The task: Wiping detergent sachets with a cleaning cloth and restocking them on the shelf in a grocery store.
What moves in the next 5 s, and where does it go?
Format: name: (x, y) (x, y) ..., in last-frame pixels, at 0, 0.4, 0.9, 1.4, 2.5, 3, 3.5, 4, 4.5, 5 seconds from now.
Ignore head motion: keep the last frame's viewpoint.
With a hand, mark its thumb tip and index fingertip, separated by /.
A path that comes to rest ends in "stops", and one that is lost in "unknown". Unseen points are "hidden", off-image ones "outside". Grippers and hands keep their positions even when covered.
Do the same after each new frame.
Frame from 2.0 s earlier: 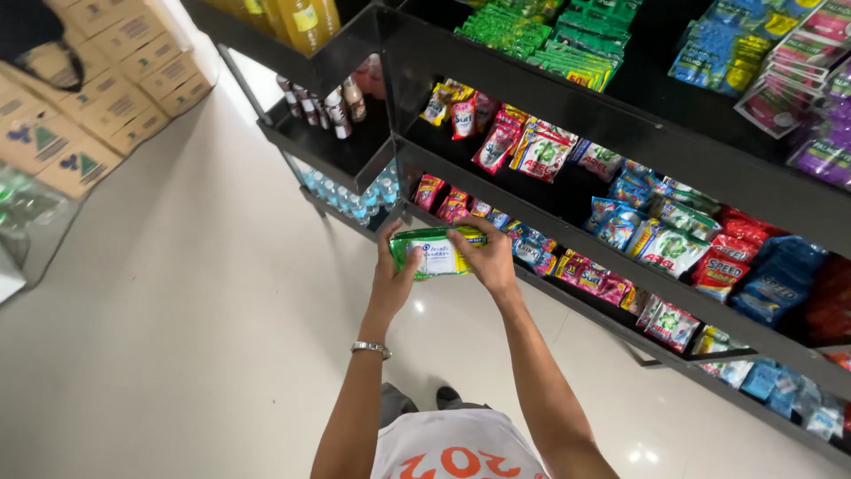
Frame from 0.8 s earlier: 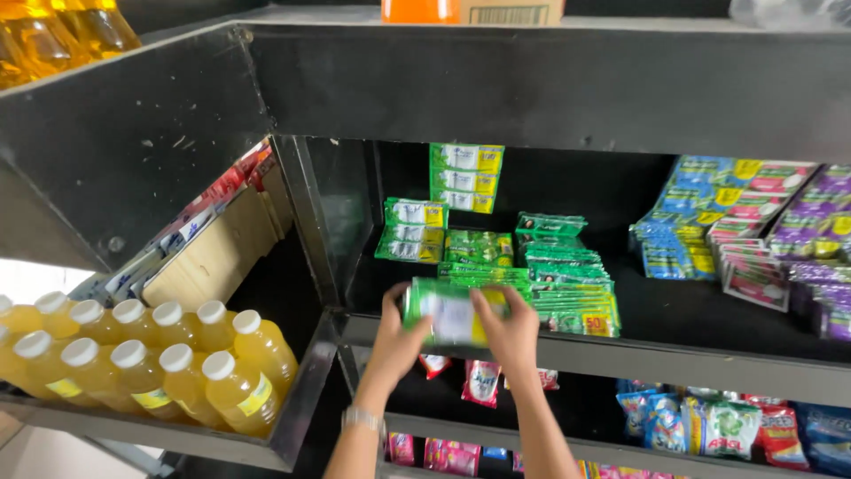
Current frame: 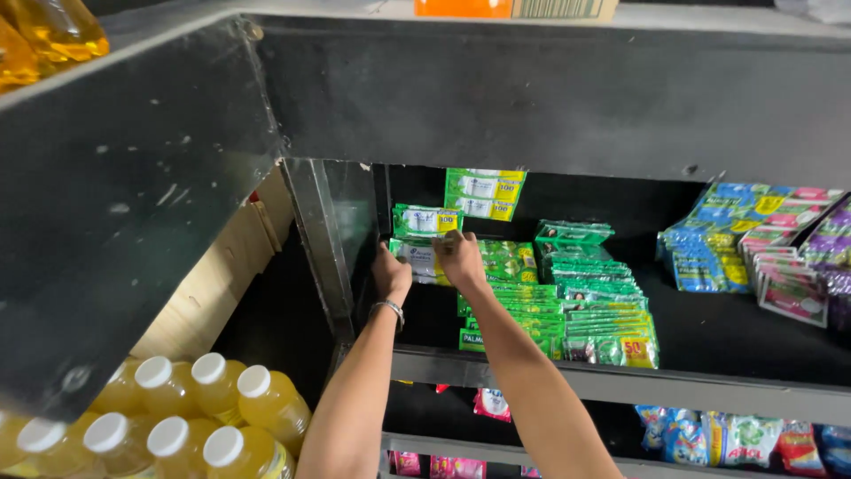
green shampoo sachet stack: (420, 262) (423, 274) (420, 276) (424, 281) hidden hidden hidden hidden hidden hidden
left hand: (401, 258)/(388, 244) (399, 263)/(386, 242) (419, 295)/(429, 264) (417, 303)/(426, 271) outside unknown
right hand: (434, 239)/(446, 237) (429, 254)/(443, 247) (435, 258)/(435, 244) (438, 279)/(434, 262) unknown

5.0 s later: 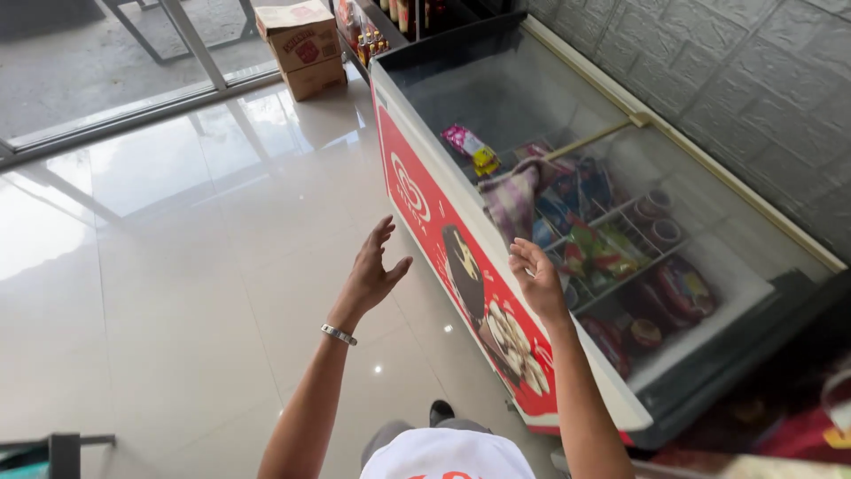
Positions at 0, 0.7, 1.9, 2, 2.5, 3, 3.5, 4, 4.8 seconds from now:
pink shampoo sachet stack: (469, 148) (473, 145) (481, 112) (480, 115) (486, 118) (483, 119) (468, 100) (320, 76) (209, 269)
left hand: (410, 260)/(389, 215) (458, 129)/(448, 111) (470, 110)/(479, 84) (467, 112)/(483, 89) (474, 119)/(484, 102) (473, 115)/(481, 98) (460, 99)/(465, 87) (307, 72)/(289, 51) (215, 264)/(197, 290)
right hand: (510, 259)/(515, 240) (489, 148)/(513, 147) (487, 125)/(492, 106) (487, 123)/(491, 109) (491, 120)/(498, 111) (499, 111)/(497, 118) (471, 100)/(481, 94) (327, 75)/(327, 71) (191, 244)/(179, 256)

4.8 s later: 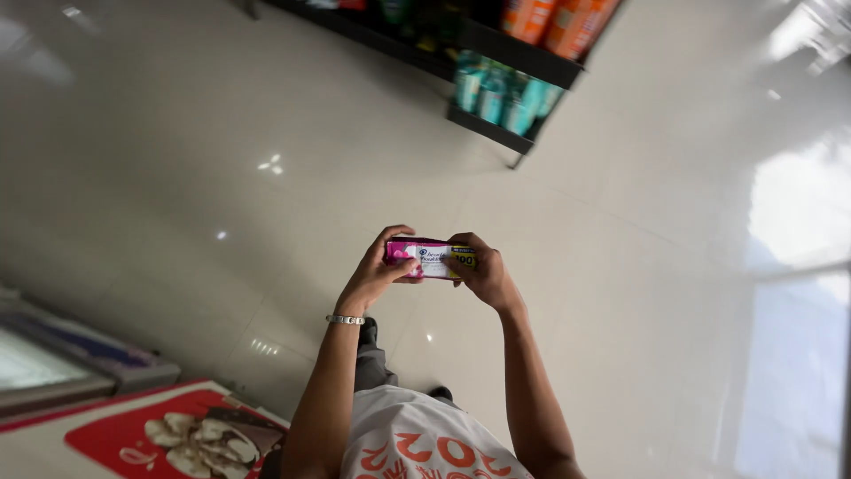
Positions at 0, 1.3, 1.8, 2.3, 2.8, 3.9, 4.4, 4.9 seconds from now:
pink shampoo sachet stack: (431, 258) (47, 6) outside outside outside outside outside outside
left hand: (417, 261)/(413, 233) outside outside outside outside outside outside outside
right hand: (445, 258)/(448, 243) outside outside outside outside outside outside outside

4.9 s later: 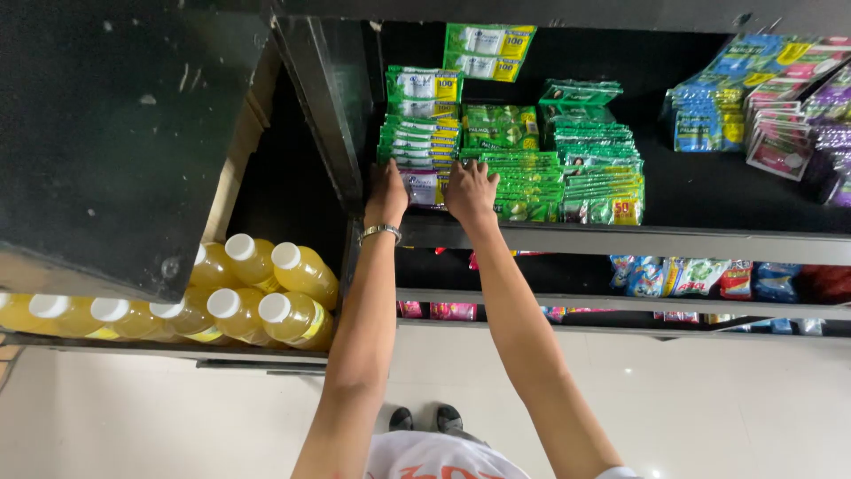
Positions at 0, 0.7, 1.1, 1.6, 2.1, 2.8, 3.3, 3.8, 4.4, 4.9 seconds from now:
bunch of yellow Surf sachets: (407, 237) (407, 237) (407, 237) (407, 237) (407, 237) (412, 199) (400, 205) (414, 227) (413, 247) (411, 238)
left hand: (394, 167)/(390, 160) (391, 174)/(385, 144) (426, 262)/(429, 259) (424, 272)/(414, 255) (418, 242)/(403, 218) (412, 207)/(406, 188) (397, 210)/(384, 196) (427, 227)/(389, 211) (409, 241)/(415, 236) (405, 234)/(406, 227)
right hand: (451, 186)/(456, 170) (460, 171)/(466, 142) (491, 292)/(487, 274) (461, 273)/(461, 258) (450, 232)/(450, 215) (417, 172)/(434, 160) (404, 194)/(401, 181) (418, 209)/(415, 192) (424, 226)/(424, 206) (437, 214)/(439, 207)

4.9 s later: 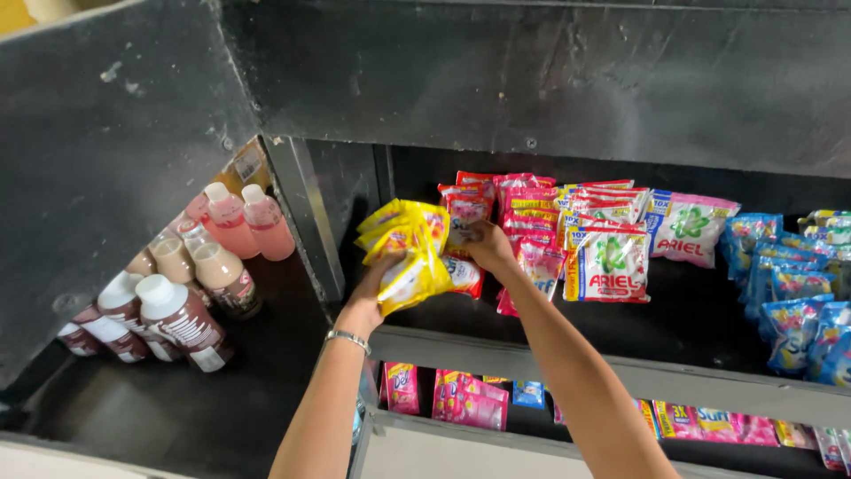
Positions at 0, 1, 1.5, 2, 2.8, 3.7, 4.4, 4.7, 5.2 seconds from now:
left hand: (399, 253)/(405, 250) outside unknown
right hand: (459, 242)/(462, 234) outside unknown

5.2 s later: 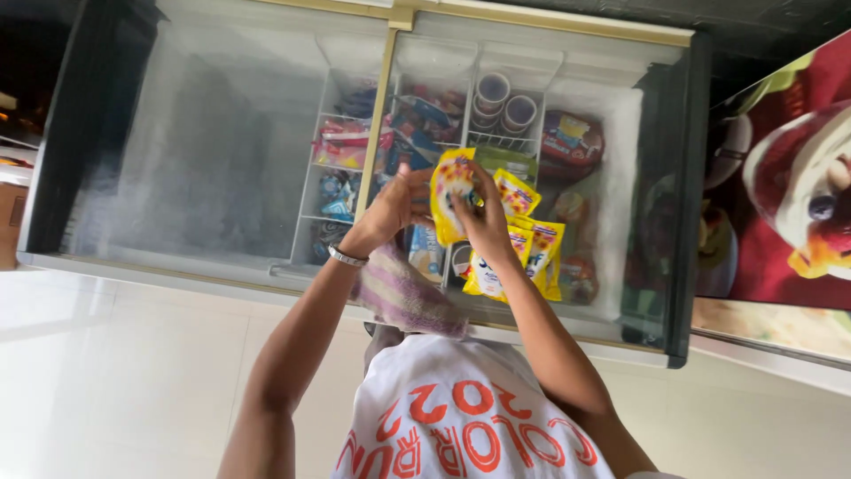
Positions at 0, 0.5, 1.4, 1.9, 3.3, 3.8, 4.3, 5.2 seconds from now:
bunch of yellow Surf sachets: (519, 246) (519, 246) (519, 246) (519, 246) (519, 246) (519, 246) (519, 246) (503, 240)
single yellow Surf sachet: (453, 196) (300, 228) (263, 257) (239, 276) (213, 233) (244, 265) (233, 211) (289, 221)
purple striped cleaning cloth: (406, 293) (372, 256) (204, 245) (271, 204) (230, 230) (245, 229) (324, 233) (578, 281)
left hand: (417, 174)/(445, 191) (245, 226)/(301, 202) (185, 296)/(225, 247) (220, 274)/(250, 250) (207, 258)/(270, 226) (221, 244)/(286, 218) (209, 200)/(210, 176) (494, 279)/(469, 252)
right hand: (449, 198)/(466, 163) (349, 282)/(355, 235) (202, 301)/(173, 263) (261, 194)/(246, 200) (193, 276)/(177, 214) (211, 247)/(192, 198) (337, 209)/(312, 210) (605, 297)/(608, 269)

